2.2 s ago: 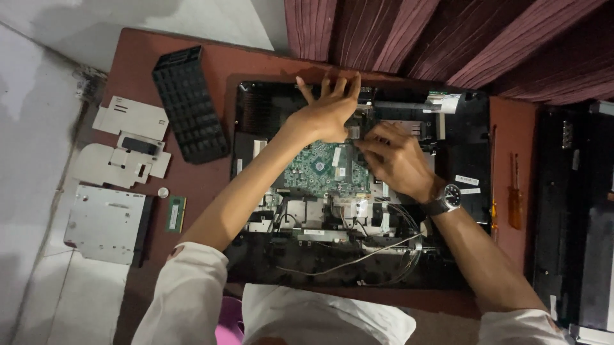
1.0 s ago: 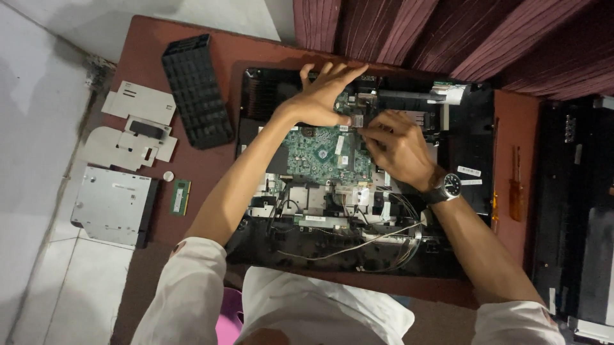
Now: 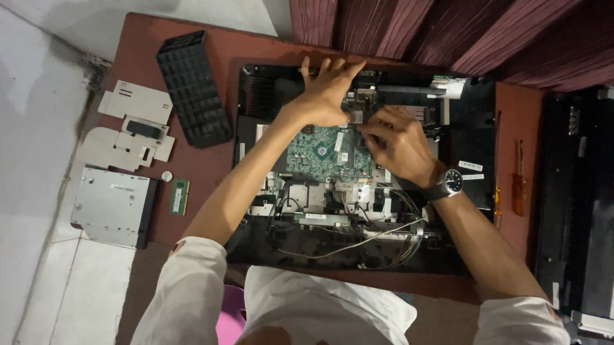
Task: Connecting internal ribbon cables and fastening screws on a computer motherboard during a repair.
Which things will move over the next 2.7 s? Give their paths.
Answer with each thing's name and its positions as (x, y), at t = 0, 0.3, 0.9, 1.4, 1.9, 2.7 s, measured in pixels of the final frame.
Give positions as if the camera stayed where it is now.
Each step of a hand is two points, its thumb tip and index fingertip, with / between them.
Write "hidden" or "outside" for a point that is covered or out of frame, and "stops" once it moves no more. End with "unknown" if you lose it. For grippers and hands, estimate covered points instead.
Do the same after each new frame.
thin internal cable with small connector: (354, 127) (365, 124) (357, 98) (346, 104) stops
right hand: (370, 132)/(360, 132) (374, 128)/(365, 121) (366, 100)/(358, 97) (349, 107)/(347, 106) (350, 101)/(350, 96) (348, 104)/(346, 98)

